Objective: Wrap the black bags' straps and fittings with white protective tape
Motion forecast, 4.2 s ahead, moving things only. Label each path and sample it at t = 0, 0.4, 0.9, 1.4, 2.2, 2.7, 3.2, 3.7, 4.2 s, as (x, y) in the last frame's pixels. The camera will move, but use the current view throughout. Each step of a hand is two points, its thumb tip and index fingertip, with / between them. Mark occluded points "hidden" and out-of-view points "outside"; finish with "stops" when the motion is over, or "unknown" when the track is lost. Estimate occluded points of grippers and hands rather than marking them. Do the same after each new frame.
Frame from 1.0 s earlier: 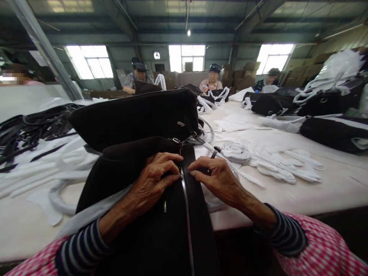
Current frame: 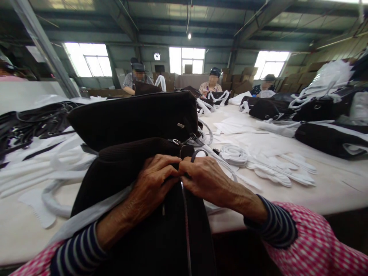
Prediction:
thin black zipper pull strip: (196, 153) (204, 156) (205, 159) (199, 162) (206, 163) (183, 172) stops
right hand: (185, 177)/(181, 176) (182, 179)/(179, 180) (182, 176)/(181, 179) (182, 175)/(182, 181) (186, 172)/(184, 175) (183, 172)/(184, 171) (183, 170)/(185, 170) (183, 171)/(184, 171) (183, 171)/(182, 172)

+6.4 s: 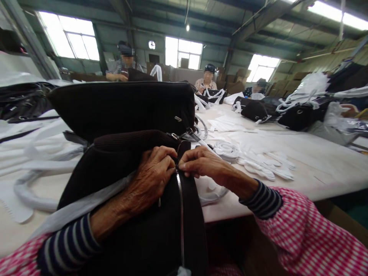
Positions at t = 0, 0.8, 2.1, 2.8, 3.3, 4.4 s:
right hand: (181, 168)/(183, 173) (184, 169)/(183, 174) (183, 177)/(188, 180) (180, 174)/(183, 174) (185, 175)/(184, 172) (181, 176)/(185, 177)

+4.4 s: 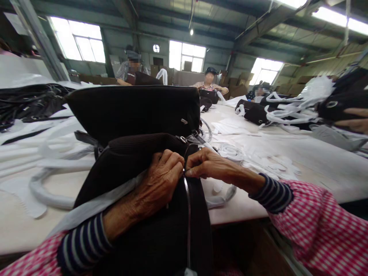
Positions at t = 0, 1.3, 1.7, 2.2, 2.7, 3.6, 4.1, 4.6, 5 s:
thin black zipper pull strip: (187, 151) (200, 152) (203, 154) (200, 148) (199, 169) (184, 151) (185, 152) (185, 153) (201, 168)
left hand: (179, 171)/(183, 174) (187, 173)/(192, 174) (187, 173)/(189, 175) (185, 174)/(187, 176) (187, 172)/(187, 174) (185, 171)/(179, 174) (181, 171)/(180, 175) stops
right hand: (188, 177)/(192, 179) (193, 167)/(180, 168) (192, 169)/(193, 178) (187, 175)/(189, 177) (189, 175)/(193, 176) (187, 171)/(183, 172) (189, 174)/(188, 176) (191, 176)/(201, 180) (208, 177)/(204, 171)

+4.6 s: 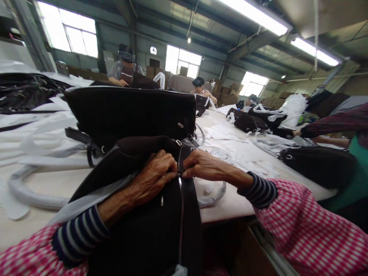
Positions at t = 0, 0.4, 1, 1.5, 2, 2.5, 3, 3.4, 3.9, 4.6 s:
thin black zipper pull strip: (181, 155) (195, 170) (195, 159) (199, 150) (197, 147) (199, 147) (198, 147) (198, 146) (201, 140) (195, 135)
left hand: (177, 172)/(174, 177) (177, 172)/(174, 177) (180, 174)/(178, 174) (179, 167)/(175, 172) (180, 167)/(176, 172) (185, 167)/(178, 174) (185, 161)/(179, 166) (182, 162)/(179, 167) (191, 138)/(186, 141) (181, 139)/(179, 141)
right hand: (186, 177)/(195, 181) (201, 177)/(199, 172) (181, 171)/(178, 172) (177, 176)/(177, 173) (179, 175)/(179, 176) (180, 174)/(178, 178) (182, 172)/(182, 175) (184, 172)/(183, 174) (183, 172)/(182, 175) (186, 173)/(192, 175)

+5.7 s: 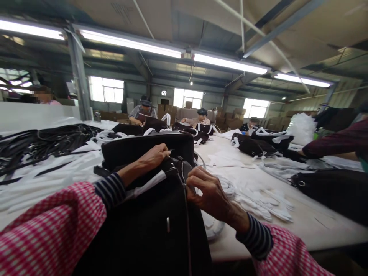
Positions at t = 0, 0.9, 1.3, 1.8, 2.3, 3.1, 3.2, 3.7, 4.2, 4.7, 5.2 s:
thin black zipper pull strip: (178, 163) (178, 159) (180, 161) (185, 159) (182, 161) (176, 173) (178, 172) (177, 173) (175, 174) (175, 174) (179, 173)
left hand: (171, 152)/(168, 157) (175, 158)/(174, 160) (176, 163)/(174, 166) (186, 163)/(184, 167) (180, 173)/(180, 174) (178, 176)/(177, 178) (178, 176)/(177, 179) (177, 172)/(176, 177) stops
right hand: (189, 184)/(189, 193) (183, 169)/(183, 176) (182, 175)/(186, 178) (184, 171)/(188, 175) (177, 172)/(181, 176) (179, 172)/(178, 173) (181, 171)/(182, 174) (178, 176)/(177, 175) (175, 176)/(178, 178) (177, 176)/(177, 178) (182, 172)/(183, 172)

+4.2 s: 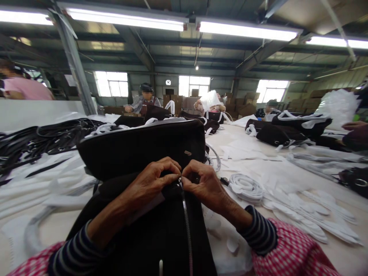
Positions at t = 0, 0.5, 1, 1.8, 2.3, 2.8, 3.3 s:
right hand: (180, 178)/(185, 181) (183, 178)/(184, 180) (190, 173)/(192, 172) (186, 173)/(187, 178) (186, 177)/(184, 179) (186, 179)/(185, 185) (183, 180)/(185, 185)

